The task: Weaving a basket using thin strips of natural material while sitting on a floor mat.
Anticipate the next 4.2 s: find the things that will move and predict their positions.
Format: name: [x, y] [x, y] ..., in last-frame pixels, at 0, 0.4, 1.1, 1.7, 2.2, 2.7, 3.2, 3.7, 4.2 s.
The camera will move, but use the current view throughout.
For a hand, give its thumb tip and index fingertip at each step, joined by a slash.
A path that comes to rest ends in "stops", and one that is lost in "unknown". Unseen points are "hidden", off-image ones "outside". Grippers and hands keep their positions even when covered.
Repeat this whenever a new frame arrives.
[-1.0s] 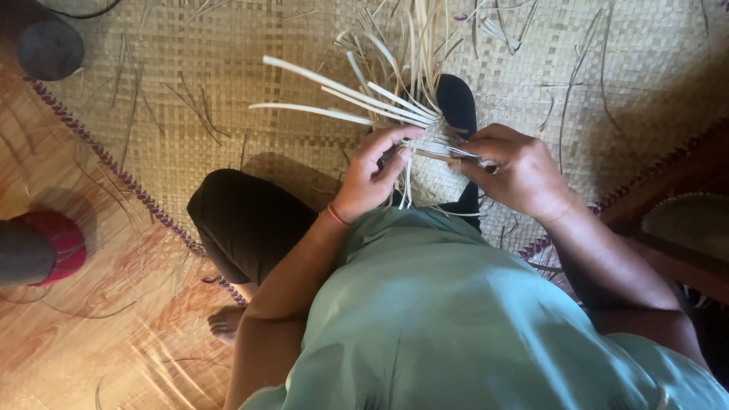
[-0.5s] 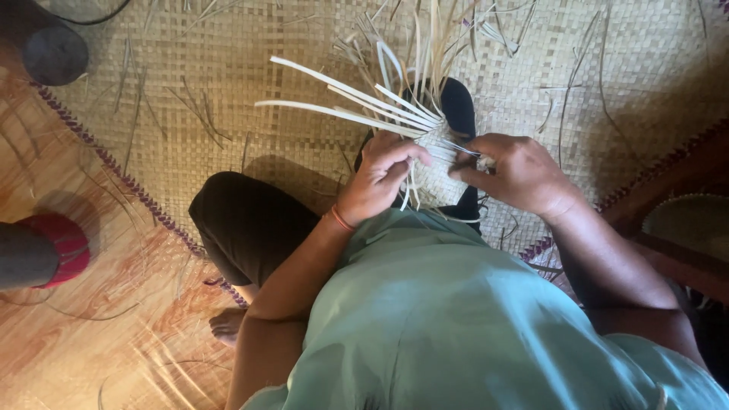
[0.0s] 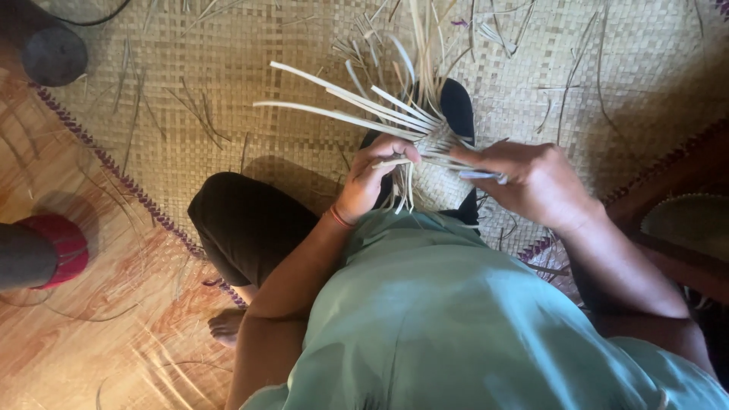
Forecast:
small metal weaving tool: [481, 174] [479, 175] [463, 107] [443, 159] [447, 159] [446, 161] hidden hidden hidden
left hand: [394, 163]/[416, 161] [419, 168]/[421, 159] [427, 161]/[429, 149] [428, 167]/[428, 156] [429, 171]/[428, 159] [427, 161]/[431, 157] [432, 160]/[438, 156] [421, 159]/[420, 148] [421, 155]/[422, 143]
right hand: [473, 175]/[459, 160] [473, 179]/[469, 180] [447, 135]/[425, 120] [474, 166]/[456, 164] [480, 165]/[457, 167] [472, 165]/[472, 175] [469, 170]/[455, 176] [460, 178]/[444, 178] [463, 176]/[442, 173]

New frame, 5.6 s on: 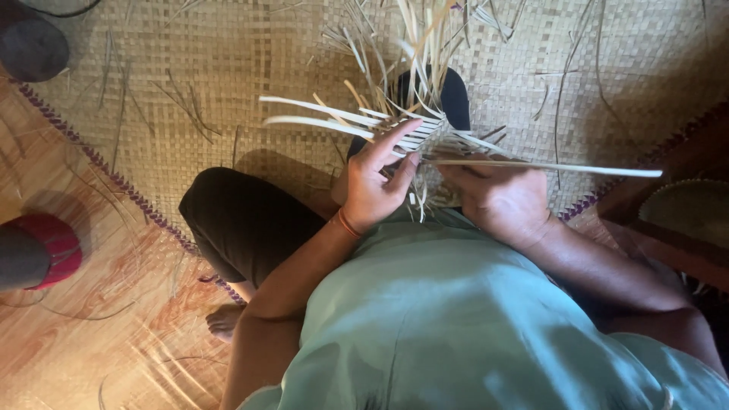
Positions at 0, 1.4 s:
left hand: [417, 154]/[420, 120] [414, 157]/[409, 105]

